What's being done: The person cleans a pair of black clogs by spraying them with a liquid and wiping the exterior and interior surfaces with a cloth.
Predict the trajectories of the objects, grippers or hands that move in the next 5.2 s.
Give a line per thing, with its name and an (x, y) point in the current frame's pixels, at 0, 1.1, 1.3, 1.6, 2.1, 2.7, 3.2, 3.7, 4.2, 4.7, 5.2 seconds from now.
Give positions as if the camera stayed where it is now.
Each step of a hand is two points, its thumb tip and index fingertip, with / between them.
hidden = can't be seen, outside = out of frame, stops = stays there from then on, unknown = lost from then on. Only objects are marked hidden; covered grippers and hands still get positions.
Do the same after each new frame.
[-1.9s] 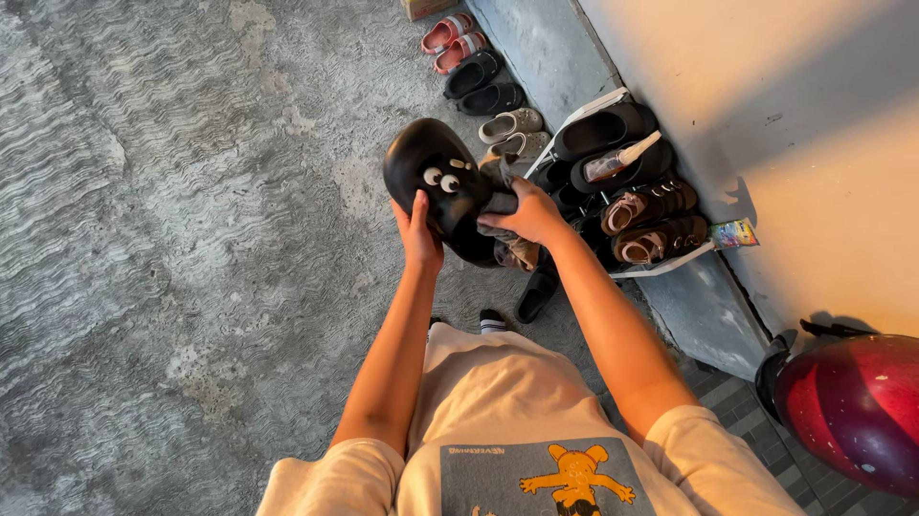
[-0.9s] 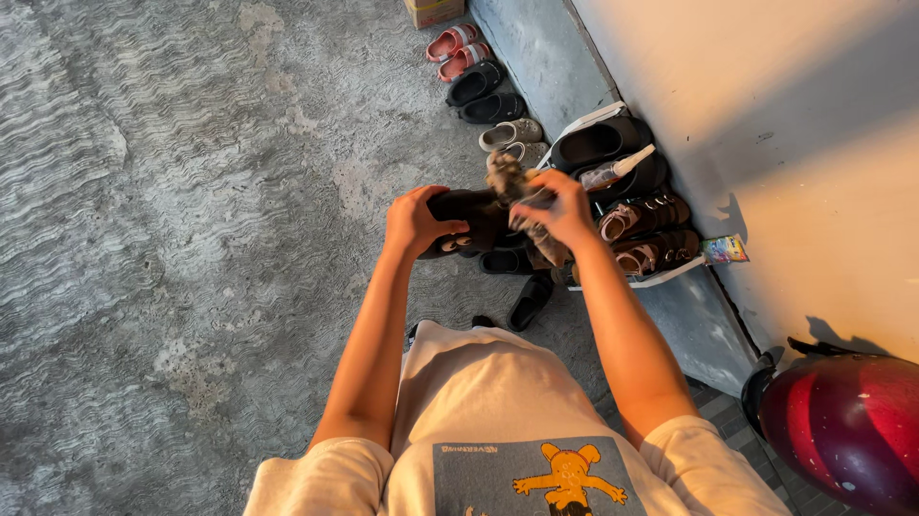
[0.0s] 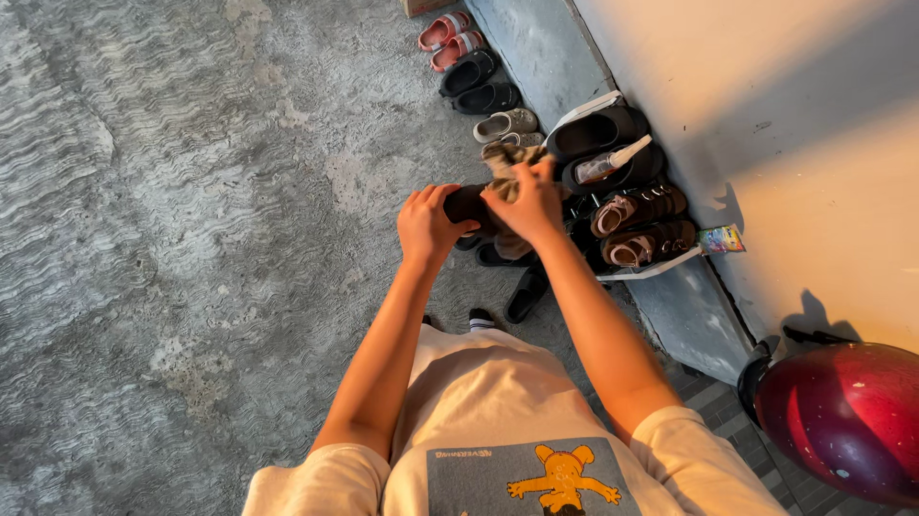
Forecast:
black clog with cartoon eye charms: (471, 208) (446, 197) (455, 187) (446, 197) (453, 200) (452, 215) (452, 213) (451, 231) (464, 234) (453, 227) (464, 227)
brown-grey cleaning cloth: (508, 179) (502, 200) (486, 177) (474, 185) (465, 200) (476, 196) (469, 208) (473, 201) (489, 169) (477, 205) (510, 156)
left hand: (475, 226)/(456, 189) (441, 212)/(408, 198) (455, 205)/(421, 191) (420, 204)/(406, 200) (454, 244)/(413, 173) (453, 253)/(418, 194) (457, 259)/(432, 191) (457, 265)/(431, 207) (469, 263)/(436, 212) (459, 256)/(433, 214) (466, 258)/(446, 210)
right hand: (494, 190)/(513, 172) (514, 171)/(519, 166) (467, 190)/(491, 172) (468, 225)/(479, 186) (461, 237)/(473, 212) (479, 208)/(488, 156) (482, 222)/(465, 219) (466, 230)/(461, 219) (511, 160)/(519, 152) (472, 210)/(499, 181) (506, 179)/(541, 150)

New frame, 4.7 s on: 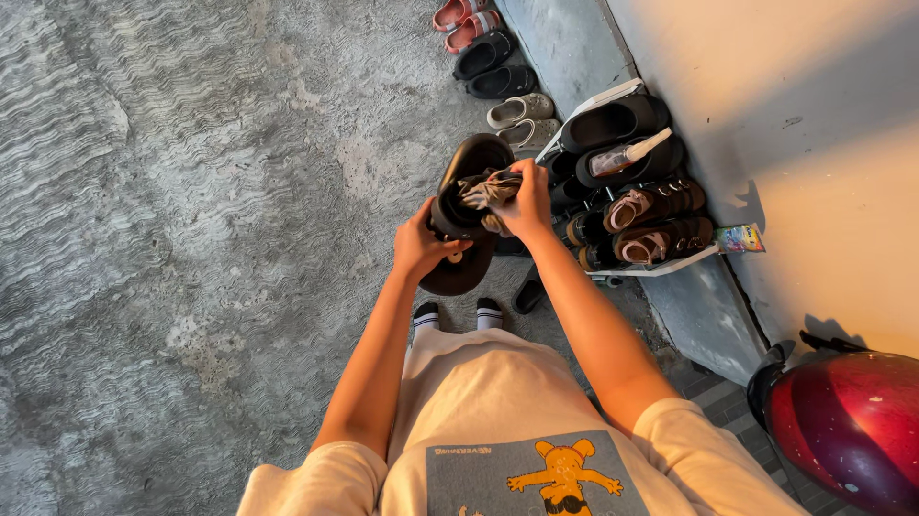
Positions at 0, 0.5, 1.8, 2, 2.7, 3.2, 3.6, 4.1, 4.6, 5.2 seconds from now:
black clog with cartoon eye charms: (465, 215) (476, 216) (484, 220) (473, 219) (479, 217) (483, 212) (483, 194) (463, 212) (456, 199) (467, 198)
brown-grey cleaning cloth: (490, 193) (526, 144) (522, 170) (483, 174) (510, 165) (543, 157) (534, 172) (530, 150) (485, 194) (508, 183)
left hand: (470, 245)/(445, 202) (477, 248)/(458, 197) (491, 249)/(460, 205) (485, 240)/(453, 203) (487, 239)/(461, 204) (480, 213)/(472, 191) (487, 212)/(466, 179) (454, 214)/(447, 194) (462, 216)/(438, 176) (470, 210)/(444, 179)
right hand: (484, 198)/(513, 169) (520, 167)/(558, 138) (518, 149)/(539, 143) (472, 186)/(486, 177) (497, 181)/(515, 166) (533, 168)/(555, 140) (503, 194)/(534, 158) (519, 161)/(533, 146) (481, 217)/(482, 200) (503, 186)/(511, 175)

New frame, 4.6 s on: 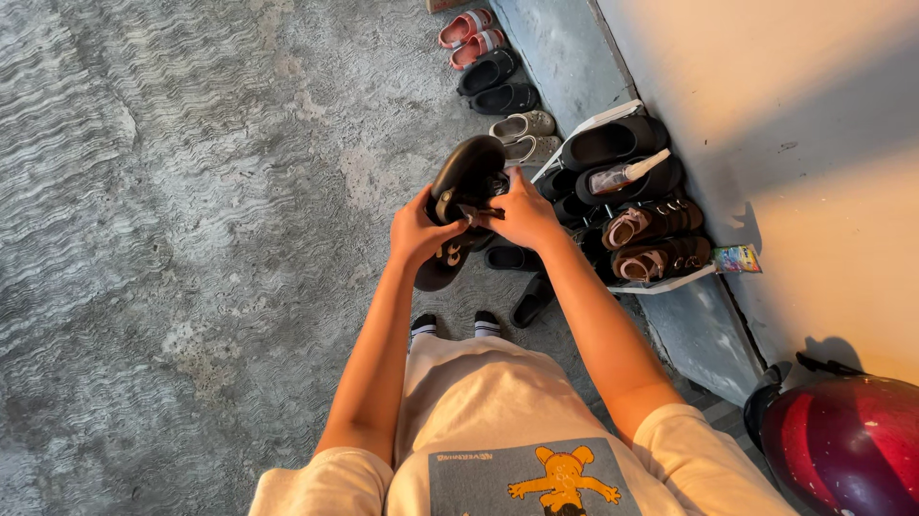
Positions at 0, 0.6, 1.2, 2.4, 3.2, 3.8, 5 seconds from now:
black clog with cartoon eye charms: (459, 208) (471, 207) (462, 205) (447, 223) (459, 238) (472, 237) (430, 224)
brown-grey cleaning cloth: (488, 204) (511, 193) (504, 165) (500, 184) (496, 156) (505, 155) (480, 190)
left hand: (465, 225)/(442, 185) (473, 219)/(448, 188) (445, 198)/(447, 196) (427, 203)/(437, 206) (459, 222)/(460, 219) (481, 226)/(475, 218) (451, 204)/(450, 207)
right hand: (484, 227)/(484, 209) (505, 196)/(513, 185) (514, 184)/(513, 165) (513, 183)/(513, 169) (492, 174)/(499, 157) (494, 166)/(505, 158) (468, 210)/(476, 170)

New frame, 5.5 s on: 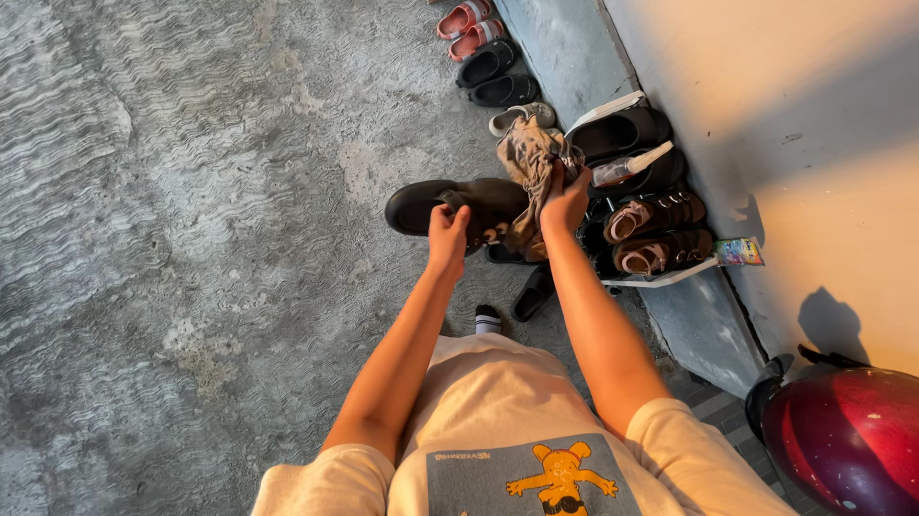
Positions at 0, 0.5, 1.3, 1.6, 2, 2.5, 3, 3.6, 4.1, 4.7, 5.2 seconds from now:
black clog with cartoon eye charms: (457, 211) (460, 199) (478, 220) (473, 209) (475, 216) (476, 214) (470, 214) (474, 208) (485, 205) stops
brown-grey cleaning cloth: (534, 172) (522, 173) (563, 159) (515, 172) (520, 180) (520, 180) (516, 174) (508, 183) (527, 180) (523, 183) (538, 184)
left hand: (463, 206)/(458, 205) (447, 194)/(445, 201) (454, 224)/(449, 184) (461, 219)/(434, 173) (465, 225)/(445, 178) (461, 229)/(442, 178) (456, 224)/(434, 180) (461, 221)/(435, 175) (472, 226)/(450, 172) (469, 222)/(442, 172) (469, 223)/(441, 178)
right hand: (555, 165)/(570, 170) (518, 190)/(552, 158) (578, 155)/(588, 143) (512, 188)/(535, 156) (505, 204)/(534, 159) (503, 202)/(530, 152) (508, 189)/(532, 153) (490, 191)/(518, 147) (510, 176)/(537, 158) (501, 194)/(532, 165) (519, 190)/(544, 168)

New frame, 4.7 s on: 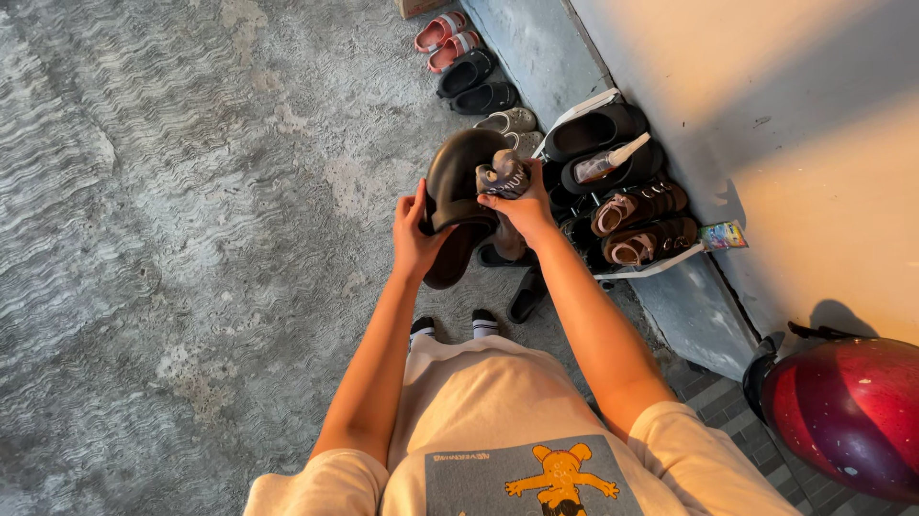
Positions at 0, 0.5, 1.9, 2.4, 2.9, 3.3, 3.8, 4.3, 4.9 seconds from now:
black clog with cartoon eye charms: (461, 205) (463, 208) (448, 220) (435, 174) (424, 161) (445, 172) (460, 154) stops
black clog with cartoon eye charms: hidden hidden (468, 213) (468, 213) (468, 213) (464, 223) (463, 204) (452, 182) (492, 160)
brown-grey cleaning cloth: (504, 183) (520, 184) (523, 281) (468, 237) (433, 226) (431, 233) (433, 227) (481, 220) (498, 198)
left hand: (454, 226)/(424, 178) (454, 227)/(423, 184) (422, 237)/(410, 223) (408, 197)/(406, 186) (405, 182)/(405, 174) (422, 190)/(427, 180) (444, 205)/(455, 192) (439, 182)/(447, 171) (464, 161)/(465, 156)
right hand: (483, 196)/(511, 166) (501, 192)/(525, 168) (547, 253)/(531, 270) (487, 228)/(479, 236) (452, 222)/(460, 230) (446, 229)/(459, 239) (446, 227)/(453, 228) (462, 232)/(470, 238) (485, 174)/(498, 181)

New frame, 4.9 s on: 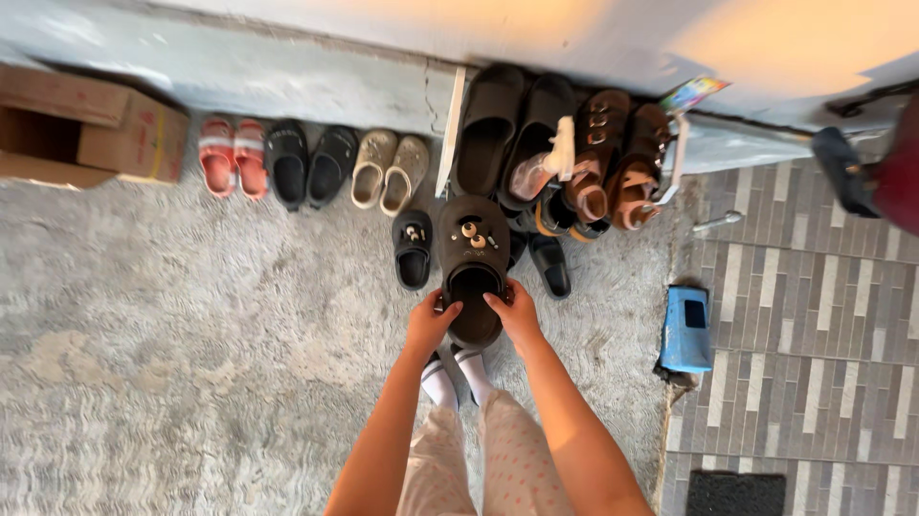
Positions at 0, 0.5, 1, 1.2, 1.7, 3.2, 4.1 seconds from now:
black clog with cartoon eye charms: (474, 269) (461, 229) (478, 219) (485, 223) (402, 257) (319, 350) (355, 353)
clear spray bottle with white nozzle: (541, 165) (541, 165) (539, 207) (549, 213) (496, 274) (477, 327) (481, 332)
left hand: (458, 305)/(445, 290) (463, 270)/(458, 263) (485, 263)/(463, 248) (487, 272)/(462, 256) (423, 304)/(389, 297) (368, 384)/(342, 373) (400, 392)/(353, 403)
right hand: (487, 293)/(497, 276) (541, 229)/(569, 201) (536, 212)/(553, 171) (539, 199)/(554, 176) (457, 260)/(451, 261) (424, 352)/(446, 354) (427, 373)/(418, 366)

